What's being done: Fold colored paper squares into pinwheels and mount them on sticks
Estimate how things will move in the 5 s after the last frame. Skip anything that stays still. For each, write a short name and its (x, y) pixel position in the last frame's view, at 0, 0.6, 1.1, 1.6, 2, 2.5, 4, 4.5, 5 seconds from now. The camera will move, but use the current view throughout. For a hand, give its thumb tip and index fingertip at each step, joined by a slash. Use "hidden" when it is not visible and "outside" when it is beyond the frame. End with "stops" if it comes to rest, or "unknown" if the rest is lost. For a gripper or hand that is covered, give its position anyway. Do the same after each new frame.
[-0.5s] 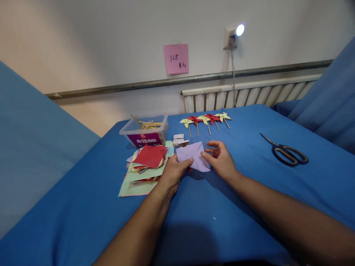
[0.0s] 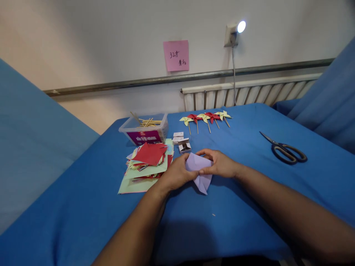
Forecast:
purple paper pinwheel: (200, 171) (200, 151) (197, 156) (193, 155) (188, 154) (191, 153) stops
left hand: (201, 174)/(199, 161) (196, 155)/(195, 156) (199, 158)/(196, 157) (195, 157)/(192, 155) (191, 155)/(190, 150) (196, 156)/(193, 158) (197, 157)/(196, 159) stops
right hand: (200, 174)/(195, 158) (201, 152)/(206, 147) (199, 155)/(201, 151) (197, 160)/(202, 145) (197, 168)/(190, 165) (199, 158)/(200, 162) (199, 157)/(202, 162) (200, 156)/(202, 161) (200, 155)/(202, 158)

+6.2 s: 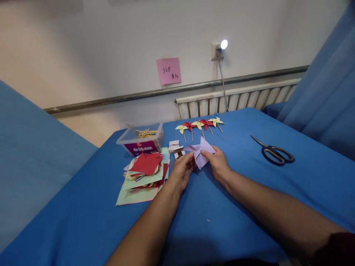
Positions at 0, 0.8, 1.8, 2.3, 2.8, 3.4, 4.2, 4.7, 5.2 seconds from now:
purple paper pinwheel: (201, 152) (189, 154) (187, 155) (188, 155) (191, 156) (193, 158) (193, 159) (196, 163) (199, 173)
left hand: (195, 153)/(194, 154) (188, 155)/(185, 150) (187, 156)/(186, 151) (190, 157)/(186, 156) (194, 157)/(189, 159) (195, 159)/(190, 161) (196, 160)/(192, 161) (196, 163)/(194, 163) unknown
right hand: (201, 150)/(204, 147) (201, 161)/(196, 147) (196, 166)/(189, 163) (194, 163)/(193, 164) (198, 159)/(198, 162) (198, 160)/(199, 163) (198, 159)/(199, 163) (201, 154)/(200, 149) (198, 173)/(193, 160)

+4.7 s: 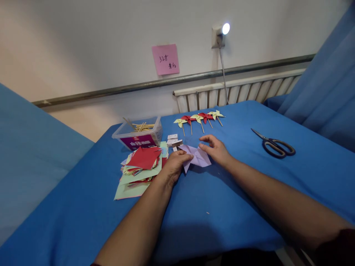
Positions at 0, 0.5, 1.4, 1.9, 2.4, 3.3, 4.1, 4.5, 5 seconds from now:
purple paper pinwheel: (195, 157) (198, 167) (196, 151) (195, 154) (184, 148) (187, 149) (192, 150) stops
right hand: (199, 147)/(199, 142) (197, 167)/(191, 154) (197, 149)/(202, 144) (194, 151)/(199, 146) (195, 161)/(189, 152) (195, 153)/(195, 156) (196, 154)/(196, 157) stops

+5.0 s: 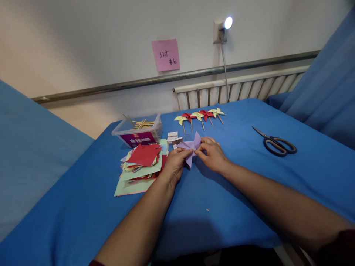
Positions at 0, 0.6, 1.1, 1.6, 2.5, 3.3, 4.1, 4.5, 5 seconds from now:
purple paper pinwheel: (192, 148) (193, 151) (196, 148) (196, 151) (184, 143) (176, 141) stops
left hand: (194, 151)/(189, 152) (195, 153)/(192, 153) (196, 152)/(193, 148) (196, 153)/(193, 152) (185, 145)/(180, 146) (177, 143)/(172, 144) stops
right hand: (196, 151)/(198, 155) (196, 149)/(198, 143) (197, 149)/(200, 143) (195, 151)/(199, 145) (200, 143)/(200, 144) (185, 150)/(182, 149) (184, 150)/(182, 148) (185, 151)/(185, 149) (184, 151)/(182, 150)

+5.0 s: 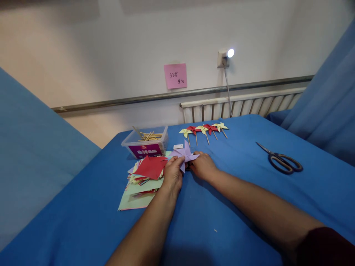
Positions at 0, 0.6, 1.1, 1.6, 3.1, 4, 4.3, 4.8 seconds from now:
right hand: (191, 164)/(189, 163) (190, 164)/(188, 161) (191, 161)/(188, 160) (190, 158)/(187, 156) (206, 155)/(204, 155) (206, 158)/(204, 158) (207, 159)/(203, 159) (208, 155)/(205, 155)

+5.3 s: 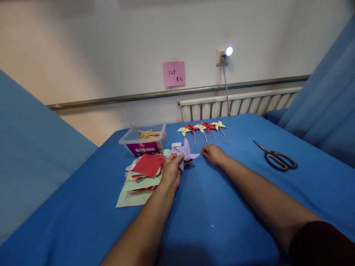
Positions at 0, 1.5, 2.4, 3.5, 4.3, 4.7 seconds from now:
purple paper pinwheel: (185, 154) (186, 154) (192, 153) (197, 153) stops
left hand: (186, 155)/(182, 156) (186, 154)/(183, 156) (191, 157)/(190, 158) (197, 158)/(194, 160) (198, 159)/(196, 161) (198, 160)/(198, 158)

